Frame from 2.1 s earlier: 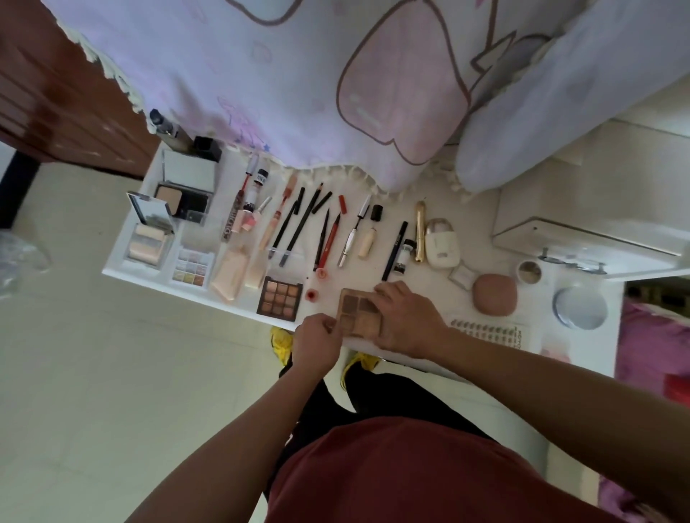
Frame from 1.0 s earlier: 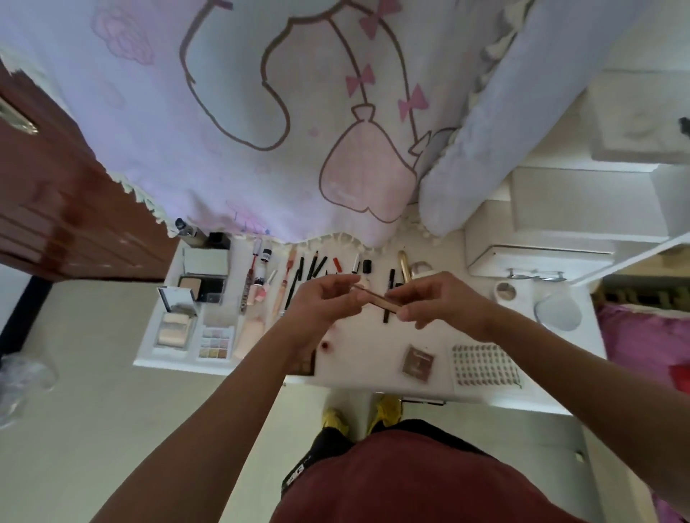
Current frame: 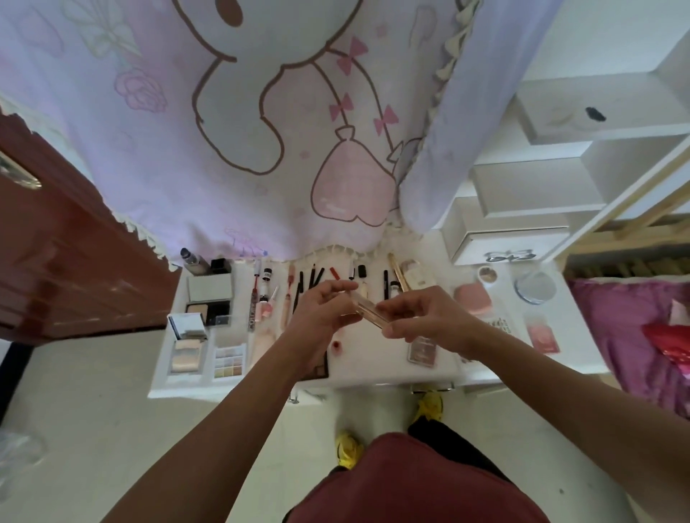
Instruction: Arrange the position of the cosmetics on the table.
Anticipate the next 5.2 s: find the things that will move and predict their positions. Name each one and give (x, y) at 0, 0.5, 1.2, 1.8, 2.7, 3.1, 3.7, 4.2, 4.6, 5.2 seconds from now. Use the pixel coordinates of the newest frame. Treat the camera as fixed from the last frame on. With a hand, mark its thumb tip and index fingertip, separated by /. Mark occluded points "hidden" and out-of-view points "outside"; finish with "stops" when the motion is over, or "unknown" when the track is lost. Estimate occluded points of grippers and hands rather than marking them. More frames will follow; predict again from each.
beige four-pan contour palette: (369, 310) (387, 281) (366, 271) (363, 273) (370, 279) (380, 310) (379, 328) (377, 329) (377, 333) (378, 336)
left hand: (357, 303)/(360, 289) (376, 288)/(376, 266) (356, 276)/(357, 251) (354, 288)/(356, 253) (348, 296)/(350, 271) (363, 336)/(360, 322) (371, 360)/(375, 352) (367, 365)/(357, 363) (363, 364)/(350, 362) (370, 348)/(373, 344)
right hand: (383, 334)/(374, 310) (403, 307)/(390, 290) (375, 295)/(370, 269) (376, 300)/(367, 270) (412, 237)/(398, 246) (406, 270)/(400, 279) (386, 295)/(384, 305) (376, 294)/(379, 304) (383, 299)/(385, 307) (427, 364)/(432, 333)

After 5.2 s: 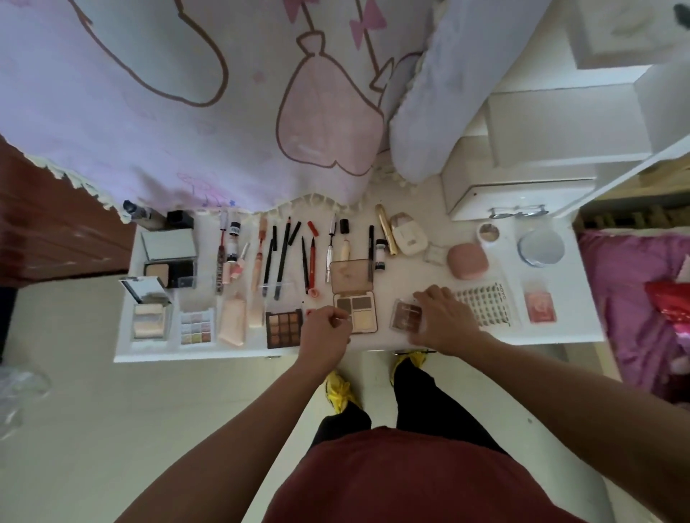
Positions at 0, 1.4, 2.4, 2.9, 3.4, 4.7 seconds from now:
small clear red-brown eyeshadow palette: (406, 317) (383, 265) (369, 258) (378, 265) (386, 272) (402, 313)
left hand: (346, 323)/(350, 318) (371, 265)/(369, 245) (361, 263)/(359, 238) (361, 269)/(366, 238) (369, 284)/(371, 253) (398, 324)/(392, 328)
right hand: (410, 336)/(418, 300) (392, 280)/(382, 268) (386, 269)/(378, 254) (391, 266)/(385, 256) (411, 233)/(398, 246) (402, 281)/(401, 287)

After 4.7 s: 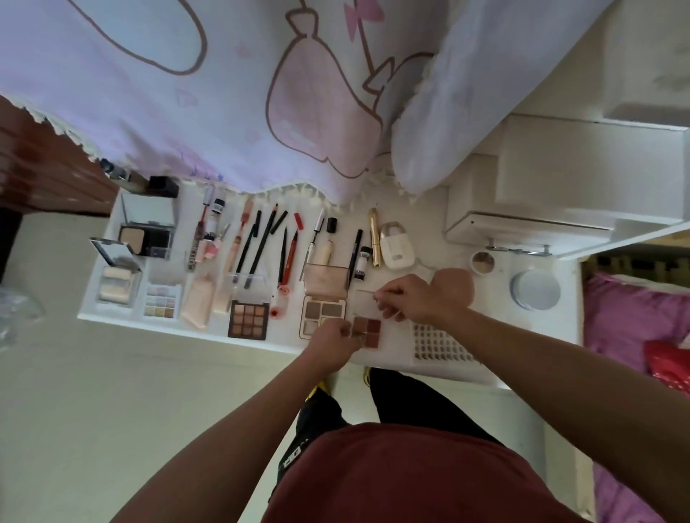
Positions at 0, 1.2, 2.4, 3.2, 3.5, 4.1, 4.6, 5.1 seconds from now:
black makeup pen: (354, 258) (344, 248) (327, 245) (331, 252) (338, 265) (334, 278) (329, 273) (335, 273)
left hand: (361, 341)/(355, 344) (313, 307)/(317, 298) (311, 225)/(301, 251) (314, 227)/(299, 259) (319, 236)/(303, 269) (321, 245)/(307, 281) (314, 237)/(294, 275) (316, 248)/(306, 282)
right hand: (377, 296)/(376, 301) (352, 224)/(365, 229) (365, 238)/(363, 264) (367, 239)/(364, 256) (356, 263)/(350, 270) (348, 275)/(353, 278) (341, 270)/(339, 261) (343, 264)/(334, 255)

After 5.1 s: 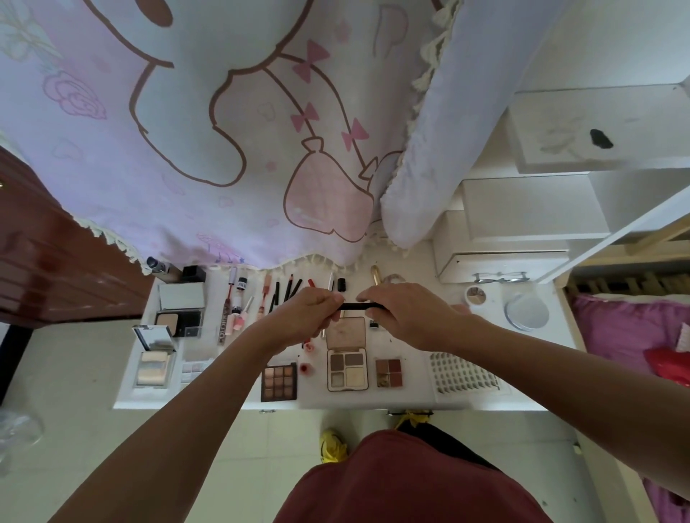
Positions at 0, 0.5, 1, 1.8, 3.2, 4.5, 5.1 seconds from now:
black makeup pen: (362, 306) (354, 303) (381, 301) (358, 285) (347, 289) stops
black pen cap: hidden hidden (349, 303) (318, 314) (361, 295) hidden hidden
small white bottle with black cap: (374, 322) (374, 322) (374, 322) (374, 322) (374, 322) (361, 293) (363, 293)
left hand: (341, 294)/(338, 321) (344, 290)/(336, 316) (335, 301)/(336, 314) (306, 319)/(310, 324) (335, 330)/(328, 324) (337, 301)/(332, 295) (346, 303)/(349, 291)
right hand: (365, 303)/(355, 299) (356, 302)/(353, 296) (383, 307)/(374, 310) (355, 289)/(362, 289) (360, 286)/(365, 282) (369, 279)/(369, 285) (374, 285)/(373, 292)

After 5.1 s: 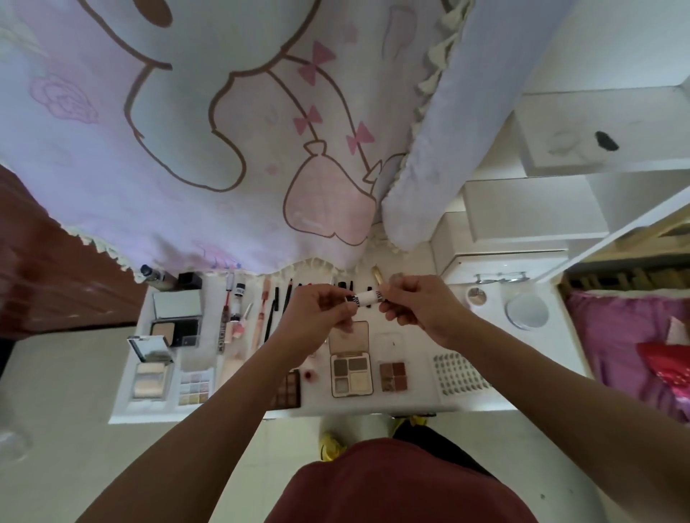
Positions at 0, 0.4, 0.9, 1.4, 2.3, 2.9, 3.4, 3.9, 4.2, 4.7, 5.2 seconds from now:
small white bottle with black cap: (368, 298) (361, 298) (363, 304) (369, 318) (373, 318) (372, 318) (375, 321) (390, 325) (386, 313) (371, 292) (368, 298)
left hand: (353, 309)/(356, 297) (344, 304)/(349, 298) (345, 308)/(351, 301) (351, 322)/(356, 316) (354, 324)/(358, 317) (354, 326)/(360, 323) (362, 333)/(363, 326) (391, 340)/(386, 338) (391, 322)/(385, 322) (373, 300)/(364, 305) (374, 311)/(363, 308)
right hand: (381, 290)/(379, 296) (376, 284)/(372, 295) (381, 299)/(378, 305) (384, 325)/(381, 316) (390, 318)/(386, 311) (396, 323)/(390, 311) (403, 307)/(402, 294) (403, 297)/(403, 292) (392, 286)/(392, 282) (375, 274)/(378, 272) (372, 288)/(373, 286)

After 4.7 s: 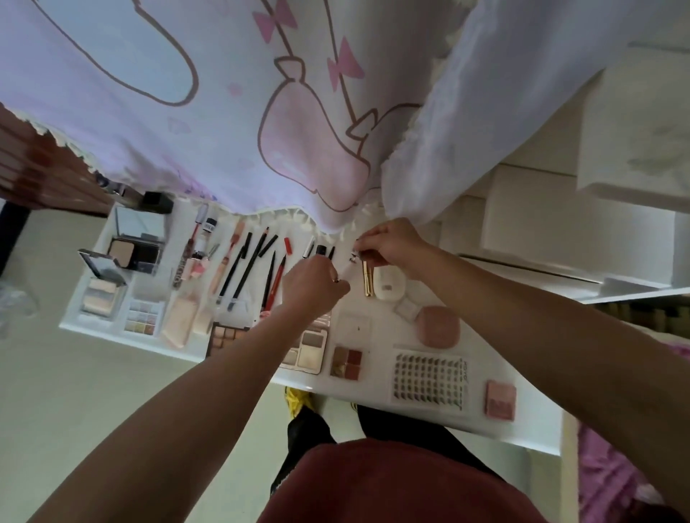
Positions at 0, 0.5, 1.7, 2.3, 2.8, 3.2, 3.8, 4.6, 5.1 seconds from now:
small white bottle with black cap: (348, 269) (349, 270) (342, 285) stops
gold mascara tube: (368, 276) (368, 276) (363, 275) (361, 278) (331, 327) (363, 355) (369, 351) (361, 366) (353, 367)
left hand: (343, 282)/(333, 283) (348, 289)/(335, 283) (315, 277)/(311, 272) (329, 280)/(331, 277) (326, 278)/(337, 286) (351, 282)/(356, 288) (355, 277)/(359, 284) (352, 284)/(357, 289) (349, 287)/(354, 291)
right hand: (354, 252)/(359, 250) (353, 263)/(356, 260) (364, 255)/(377, 249) (376, 264)/(372, 273) (367, 305)/(362, 328) (402, 309)/(376, 337) (388, 319)/(383, 329) (385, 316)/(371, 337) (366, 335)/(374, 330)

